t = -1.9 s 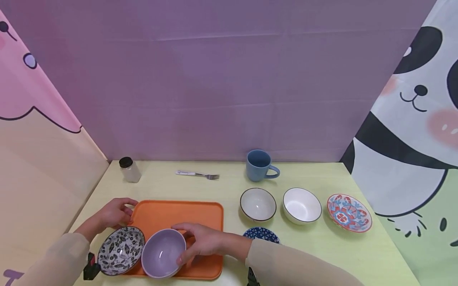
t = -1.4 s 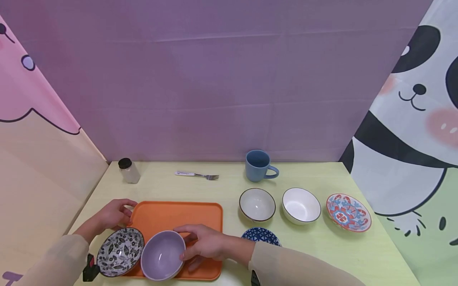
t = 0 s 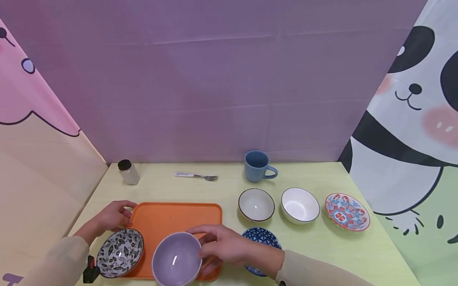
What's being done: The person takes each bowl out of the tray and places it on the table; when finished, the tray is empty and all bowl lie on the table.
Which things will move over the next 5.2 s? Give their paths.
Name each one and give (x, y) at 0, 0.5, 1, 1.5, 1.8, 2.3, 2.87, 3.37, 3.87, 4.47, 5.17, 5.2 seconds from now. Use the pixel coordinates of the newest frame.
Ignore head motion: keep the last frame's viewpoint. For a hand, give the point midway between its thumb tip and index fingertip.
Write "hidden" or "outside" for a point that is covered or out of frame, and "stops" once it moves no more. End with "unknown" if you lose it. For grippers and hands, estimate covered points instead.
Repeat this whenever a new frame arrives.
purple bowl: (177, 260) (203, 246) (245, 233) (280, 232) (295, 234) (308, 246) (310, 253) stops
right hand: (203, 238) (228, 226) (267, 218) (302, 219) (317, 222) (330, 235) (332, 243) (332, 245) (334, 246) (337, 233) (277, 204) (272, 203)

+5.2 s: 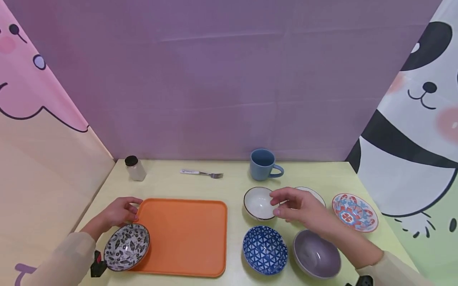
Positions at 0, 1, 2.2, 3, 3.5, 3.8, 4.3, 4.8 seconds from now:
black and white floral bowl: (127, 247) (127, 247) (127, 247) (127, 249) (132, 254) (139, 255) (152, 256) (167, 250)
right hand: (279, 202) (189, 213) (154, 233) (152, 238) (157, 243) (163, 244) (175, 243) (193, 235)

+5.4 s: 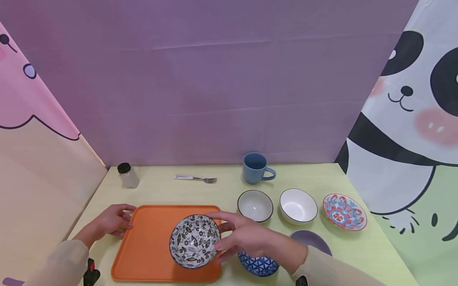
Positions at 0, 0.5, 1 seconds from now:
black and white floral bowl: (195, 241) (238, 223) hidden
right hand: (220, 227) (260, 212) unknown

